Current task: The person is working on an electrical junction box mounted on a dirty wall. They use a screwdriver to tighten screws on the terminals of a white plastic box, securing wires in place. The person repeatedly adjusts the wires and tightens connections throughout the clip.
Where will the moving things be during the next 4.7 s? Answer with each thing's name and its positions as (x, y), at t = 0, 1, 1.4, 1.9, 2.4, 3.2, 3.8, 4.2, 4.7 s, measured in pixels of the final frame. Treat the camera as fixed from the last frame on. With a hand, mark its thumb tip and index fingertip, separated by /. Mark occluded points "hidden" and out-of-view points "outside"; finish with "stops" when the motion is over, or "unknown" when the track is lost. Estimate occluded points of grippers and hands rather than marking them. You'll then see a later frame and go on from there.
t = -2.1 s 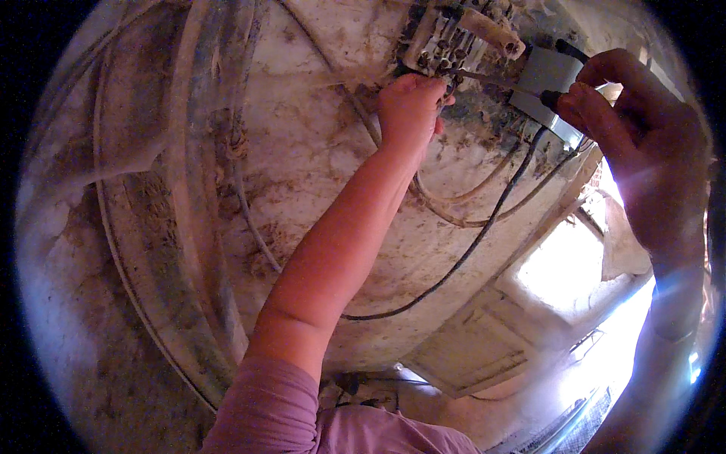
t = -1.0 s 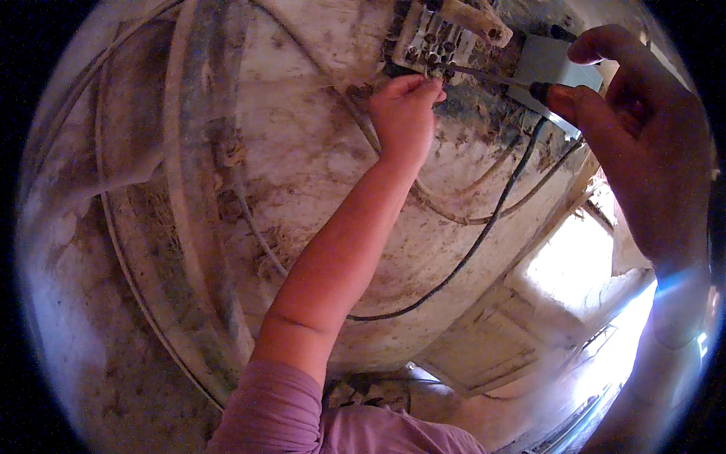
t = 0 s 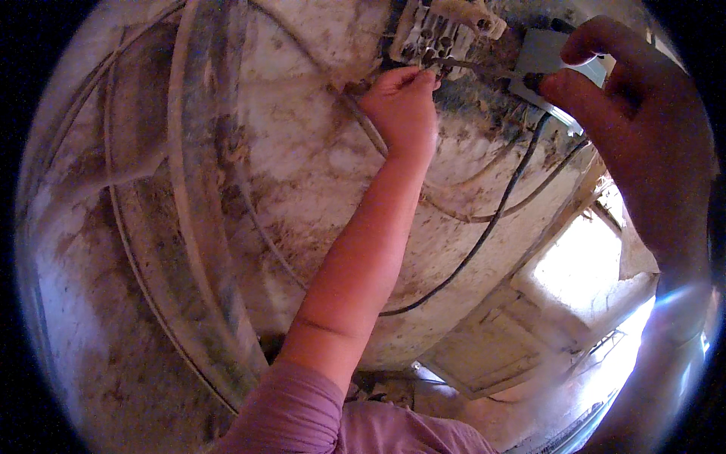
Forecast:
screwdriver with orange-brown handle: (525, 79) (549, 87) (513, 82) (519, 97) (516, 96) (517, 95) (531, 85) (512, 109) (526, 100)
thin dusty electrical wire: (423, 68) (443, 67) (420, 70) (423, 70) (420, 72) (417, 73) (421, 71) (414, 74) (421, 71)
right hand: (559, 83)/(566, 64) (597, 109)/(594, 89) (593, 153)/(571, 114) (587, 154)/(598, 126) (581, 140)/(585, 108) (584, 137)/(586, 101) (614, 163)/(607, 95) (581, 164)/(590, 141) (596, 176)/(597, 98)

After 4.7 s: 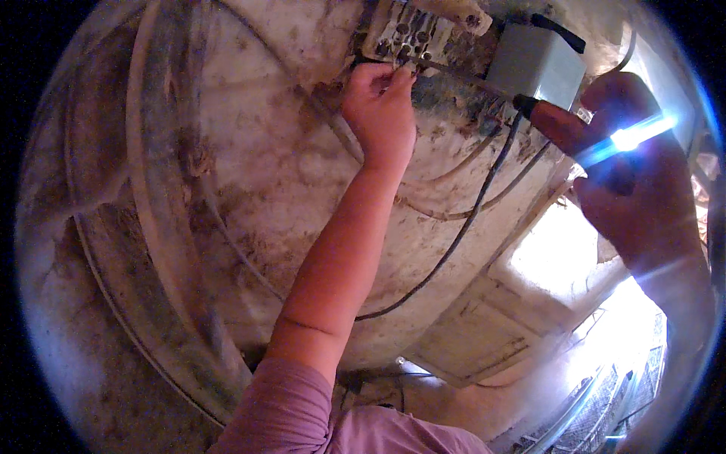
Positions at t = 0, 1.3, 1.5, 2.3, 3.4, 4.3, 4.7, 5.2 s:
screwdriver with orange-brown handle: (516, 101) (520, 94) (521, 100) (520, 105) (505, 111) (531, 109) (505, 120) (505, 118)
left hand: (405, 71)/(392, 71) (412, 71)/(400, 74) (394, 76)/(384, 79) (410, 75)/(398, 76) (405, 75)/(394, 75) (415, 96)/(400, 94) (446, 79)/(471, 85) (453, 77)/(478, 92)
right hand: (586, 178)/(589, 101) (555, 151)/(559, 114) (541, 141)/(544, 109) (589, 158)/(590, 141) (573, 166)/(562, 133) (604, 158)/(586, 141) (575, 164)/(561, 152) (567, 169)/(558, 153)

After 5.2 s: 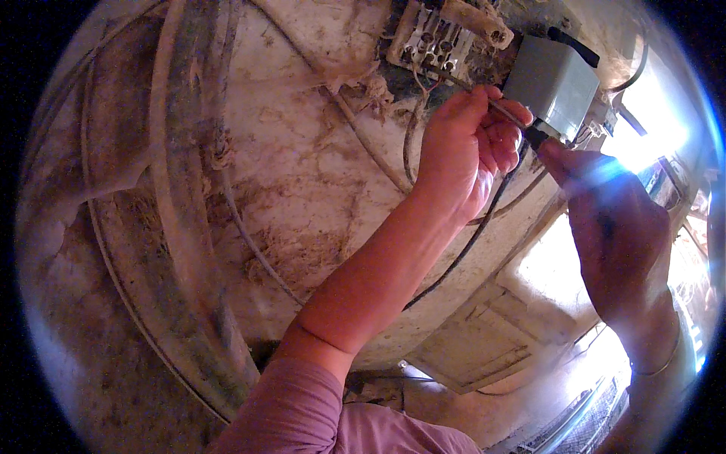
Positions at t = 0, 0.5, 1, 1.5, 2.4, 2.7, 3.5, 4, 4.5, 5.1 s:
screwdriver with orange-brown handle: (525, 129) (523, 135) (524, 114) (538, 105) (533, 103) (615, 209) (491, 302) (479, 311) (477, 314) (528, 275)
thin dusty electrical wire: (417, 81) (417, 81) (417, 81) (417, 81) (417, 81) (417, 81) (404, 87) (394, 83) (396, 80) (405, 81)
left hand: (476, 87)/(500, 102) (476, 89)/(498, 107) (468, 78)/(485, 83) (478, 73)/(498, 81) (476, 73)/(497, 82) (400, 89)/(399, 91) (394, 80)/(395, 84) (382, 72)/(381, 75) (386, 72)/(382, 76) (398, 69)/(392, 77)
right hand: (580, 180)/(573, 165) (581, 195)/(568, 171) (590, 178)/(573, 140) (590, 150)/(576, 117) (587, 160)/(577, 112) (636, 277)/(647, 254) (509, 336)/(516, 328) (507, 337)/(505, 329) (504, 339)/(504, 330) (553, 320)/(555, 306)

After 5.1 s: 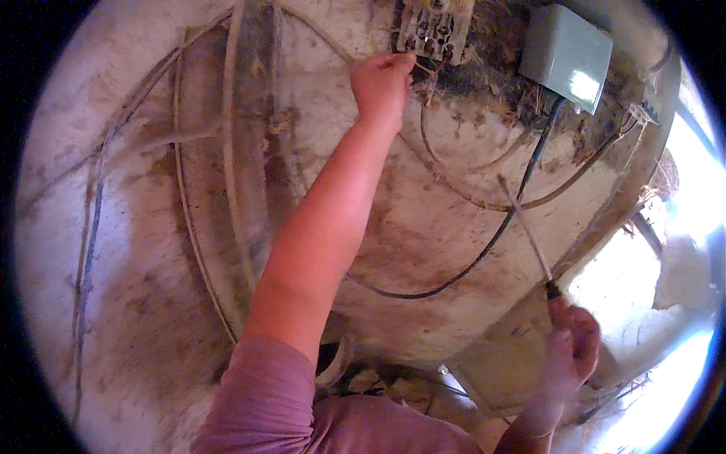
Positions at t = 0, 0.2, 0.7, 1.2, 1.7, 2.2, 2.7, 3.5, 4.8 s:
screwdriver with orange-brown handle: (546, 270) (560, 228) (476, 113) (457, 89) (455, 88) (450, 83) (449, 84) (446, 64) (392, 34)
left hand: (414, 56)/(410, 64) (425, 71)/(426, 76) (447, 63)/(472, 76) (438, 52)/(460, 64) (440, 54)/(460, 65) (436, 50)/(451, 62) (435, 52)/(453, 69) (428, 47)/(448, 63) (431, 69)/(422, 63)
right hand: (564, 331)/(571, 316) (577, 302)/(598, 275) (502, 169)/(520, 133) (473, 135)/(482, 97) (466, 124)/(474, 93) (466, 127)/(472, 92) (460, 121)/(462, 88) (470, 78)/(459, 40) (435, 27)/outside

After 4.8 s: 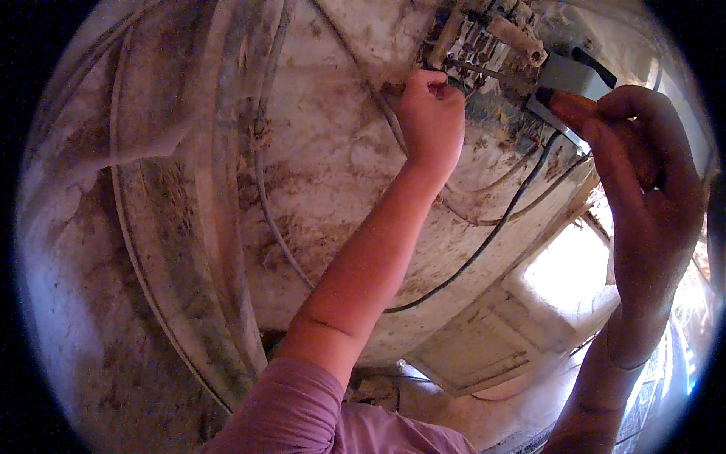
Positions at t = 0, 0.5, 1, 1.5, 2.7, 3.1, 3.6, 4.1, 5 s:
screwdriver with orange-brown handle: (539, 93) (544, 92) (545, 98) (546, 98) (545, 89) (551, 95) (559, 106) (496, 242) (522, 304)
thin dusty electrical wire: (454, 82) (455, 82) (450, 80) (452, 81) (452, 79) (449, 79) (447, 82) (437, 104) (408, 85)
left hand: (452, 89)/(443, 80) (453, 88)/(445, 80) (447, 84)/(439, 77) (448, 86)/(441, 79) (445, 83)/(442, 77) (445, 82)/(439, 74) (439, 92)/(432, 83) (432, 100)/(425, 101) (358, 78)/(365, 88)
right hand: (601, 130)/(605, 101) (605, 121)/(605, 98) (608, 115)/(606, 101) (612, 109)/(602, 103) (595, 92)/(585, 74) (594, 103)/(584, 80) (621, 131)/(612, 105) (536, 284)/(519, 259) (542, 335)/(537, 326)

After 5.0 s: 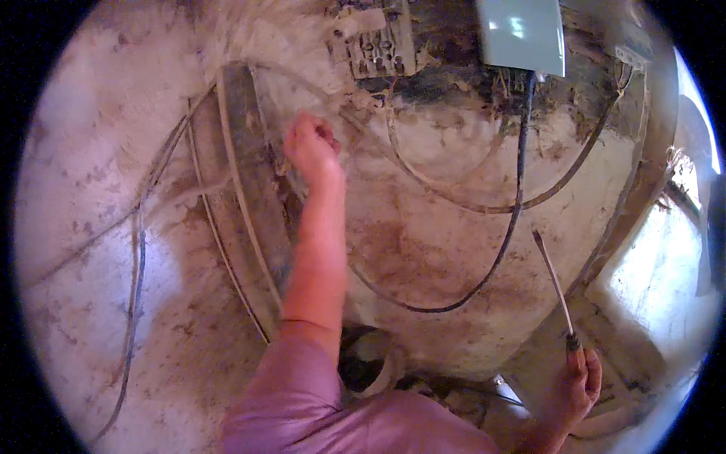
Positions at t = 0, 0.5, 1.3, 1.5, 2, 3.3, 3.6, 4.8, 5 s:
screwdriver with orange-brown handle: (566, 317) (547, 325) (534, 331) (534, 333) (521, 333) (491, 344) stops
thin dusty electrical wire: (364, 99) (366, 91) (361, 91) (358, 92) (364, 93) (380, 87) stops
left hand: (317, 113)/(325, 118) (347, 77)/(338, 76) (353, 75)/(346, 77) (313, 87)/(318, 87) (354, 84)/(354, 91) (369, 86)/(376, 91) (367, 86)/(371, 92) (373, 85)/(375, 87) (374, 82)/(372, 82)
right hand: (582, 365)/(586, 350) (571, 373)/(575, 355) (559, 372)/(560, 362) (556, 366)/(559, 365) (545, 364)/(547, 364) (519, 374)/(524, 372) (519, 375)/(519, 374) (511, 370)/(517, 372) (514, 371)/(517, 371)

